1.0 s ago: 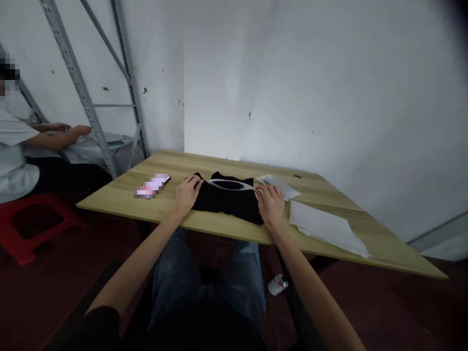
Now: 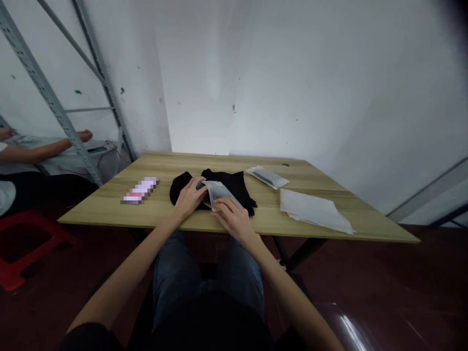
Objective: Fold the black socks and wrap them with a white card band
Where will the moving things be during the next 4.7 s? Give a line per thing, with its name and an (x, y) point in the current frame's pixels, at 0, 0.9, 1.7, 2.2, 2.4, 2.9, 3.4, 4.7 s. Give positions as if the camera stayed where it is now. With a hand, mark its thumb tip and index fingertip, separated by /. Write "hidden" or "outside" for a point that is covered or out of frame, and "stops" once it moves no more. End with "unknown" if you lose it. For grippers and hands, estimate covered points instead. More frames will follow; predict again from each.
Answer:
translucent white plastic bag: (222, 193) (259, 189) (252, 208) (239, 216) (233, 219) (250, 221) (324, 188) (317, 209)
left hand: (205, 190)/(210, 187) (200, 192)/(208, 189) (233, 215)/(236, 212) (212, 228)/(214, 229) (204, 222)/(204, 224) (210, 235)/(215, 231) (210, 233)/(214, 225) (201, 194)/(210, 188)
right hand: (214, 211)/(211, 207) (280, 187)/(274, 182) (238, 217)/(231, 212) (230, 226)/(218, 227) (261, 212)/(251, 212) (250, 227)/(237, 215) (343, 194)/(342, 193) (273, 213)/(271, 196)

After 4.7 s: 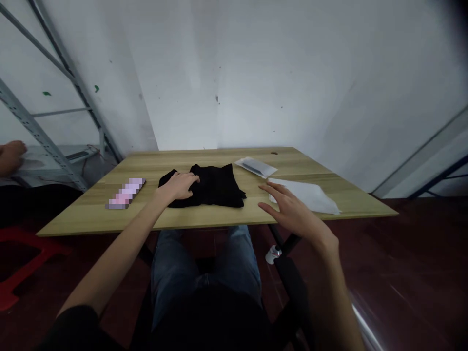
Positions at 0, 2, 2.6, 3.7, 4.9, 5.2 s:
pair of black socks: (199, 186) (207, 190) (213, 203) (202, 182) (205, 182) (202, 190)
right hand: (259, 203)/(257, 186) (228, 193)/(227, 190) (228, 205)/(218, 197) (233, 176)/(230, 176) (234, 177)/(229, 172) (236, 201)/(231, 202)

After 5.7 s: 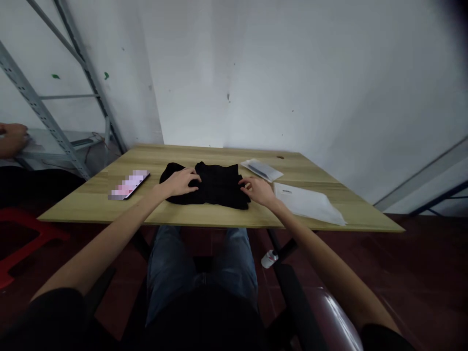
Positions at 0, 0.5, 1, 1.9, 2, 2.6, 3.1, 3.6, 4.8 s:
pair of black socks: (213, 184) (213, 174) (212, 179) (209, 181) (209, 180) (204, 181) (206, 179) (206, 186) (206, 186)
left hand: (198, 186)/(200, 182) (203, 156)/(202, 160) (204, 158)/(199, 168) (204, 173)/(205, 169) (200, 169)/(202, 164) (178, 168)/(180, 165) (184, 164)/(179, 156) (183, 181)/(184, 173) (201, 180)/(199, 169)
right hand: (243, 186)/(239, 182) (244, 160)/(242, 160) (238, 163)/(239, 164) (218, 177)/(227, 168) (217, 177)/(227, 167) unknown

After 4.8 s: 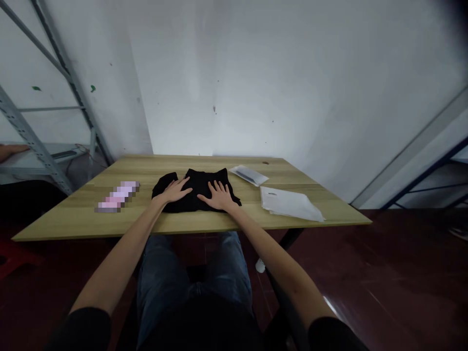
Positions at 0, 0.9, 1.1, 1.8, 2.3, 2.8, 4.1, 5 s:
translucent white plastic bag: (249, 175) (238, 160) (236, 157) (194, 181) (187, 181) (187, 181) (195, 180) (193, 181)
pair of black socks: (247, 175) (238, 162) (236, 159) (194, 182) (189, 183) (188, 183) (195, 182) (193, 183)
left hand: (192, 188)/(189, 177) (186, 179)/(187, 174) (187, 180)/(183, 168) (183, 182)/(182, 175) (200, 194)/(204, 188) (197, 193)/(203, 190) (186, 185)/(188, 183) (185, 184)/(187, 186)

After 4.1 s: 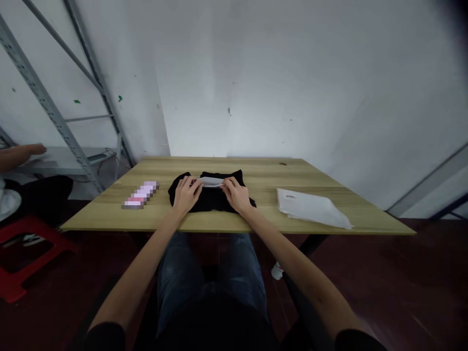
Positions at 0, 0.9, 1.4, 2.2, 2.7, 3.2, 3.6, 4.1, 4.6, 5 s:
translucent white plastic bag: (211, 181) (209, 182) (209, 181) (215, 183) (212, 183) (216, 173) (215, 173) (234, 167) (257, 164) (248, 172)
left hand: (201, 185)/(204, 184) (201, 184)/(202, 186) (205, 188)/(205, 182) (205, 195)/(210, 185) (201, 190)/(209, 183) (197, 187)/(208, 178) (195, 189)/(208, 179) (197, 194)/(212, 185) (201, 177)/(209, 176) (207, 175)/(207, 177)
right hand: (221, 185)/(221, 185) (220, 186)/(221, 185) (218, 188)/(219, 186) (213, 197)/(213, 194) (221, 187)/(219, 180) (233, 178)/(228, 170) (233, 174)/(230, 168) (245, 165)/(247, 156) (268, 161)/(271, 151) (260, 169)/(260, 158)

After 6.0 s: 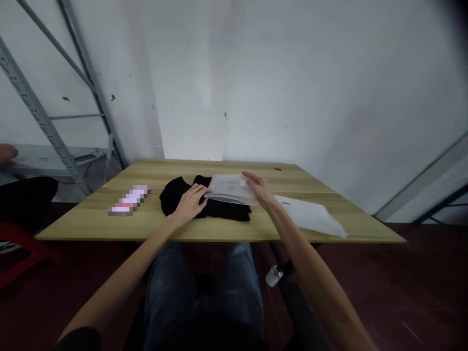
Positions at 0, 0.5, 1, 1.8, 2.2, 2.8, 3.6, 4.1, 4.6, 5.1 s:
translucent white plastic bag: (230, 189) (230, 172) (221, 197) (215, 192) (217, 192) (305, 212) (308, 215) stops
pair of black socks: (211, 203) (211, 203) hidden hidden hidden (209, 199) (214, 187) (208, 183) (211, 195) (209, 197)
left hand: (206, 198)/(212, 194) (202, 190)/(204, 187) (198, 207)/(198, 208) (195, 199)/(196, 200) (197, 204)/(200, 198) (201, 210)/(204, 199) (217, 167)/(217, 166) (204, 147)/(200, 153) unknown
right hand: (245, 181)/(243, 174) (246, 163)/(241, 149) (198, 210)/(196, 208) (245, 199)/(245, 202) (240, 201)/(224, 190) (307, 227)/(297, 218) (229, 212)/(235, 191) (229, 197)/(228, 192) (229, 190)/(230, 184) (228, 198)/(227, 193)

